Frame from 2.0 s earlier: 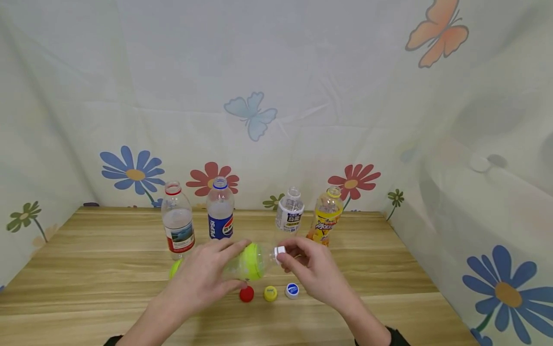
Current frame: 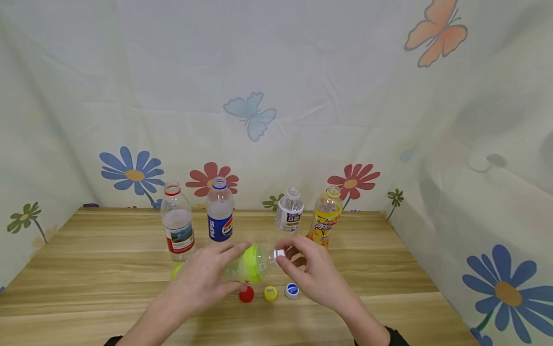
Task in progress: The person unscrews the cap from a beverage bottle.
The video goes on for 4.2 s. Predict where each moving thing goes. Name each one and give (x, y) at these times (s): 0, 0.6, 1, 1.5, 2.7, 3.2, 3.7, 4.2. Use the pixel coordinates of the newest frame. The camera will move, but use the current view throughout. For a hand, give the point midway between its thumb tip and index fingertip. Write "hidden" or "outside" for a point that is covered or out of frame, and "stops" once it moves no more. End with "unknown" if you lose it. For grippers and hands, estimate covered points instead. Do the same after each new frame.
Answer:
white bottle cap: (281, 255) (281, 256) (281, 257) (281, 257) (282, 257) (283, 258) (289, 255) (311, 259)
right hand: (280, 252) (279, 249) (281, 252) (281, 254) (282, 254) (283, 256) (289, 254) (309, 260)

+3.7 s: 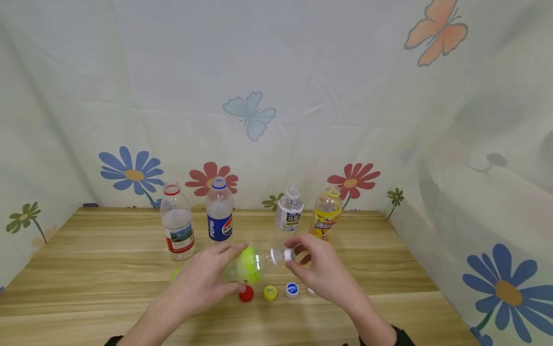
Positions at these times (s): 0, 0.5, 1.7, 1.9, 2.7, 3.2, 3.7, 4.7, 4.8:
clear bottle with lime-green label: (229, 270) (228, 269) (229, 269) (228, 269) (233, 267) (239, 268) (249, 271) (260, 245) (259, 241)
white bottle cap: (289, 255) (311, 259) hidden hidden (334, 285) stops
left hand: (252, 263) (251, 262) (252, 262) (252, 261) (252, 258) (256, 257) (262, 257) (254, 247) (252, 247)
right hand: (289, 254) (309, 260) (335, 277) (335, 278) (316, 267) (278, 263) (261, 263) (269, 236) (268, 233)

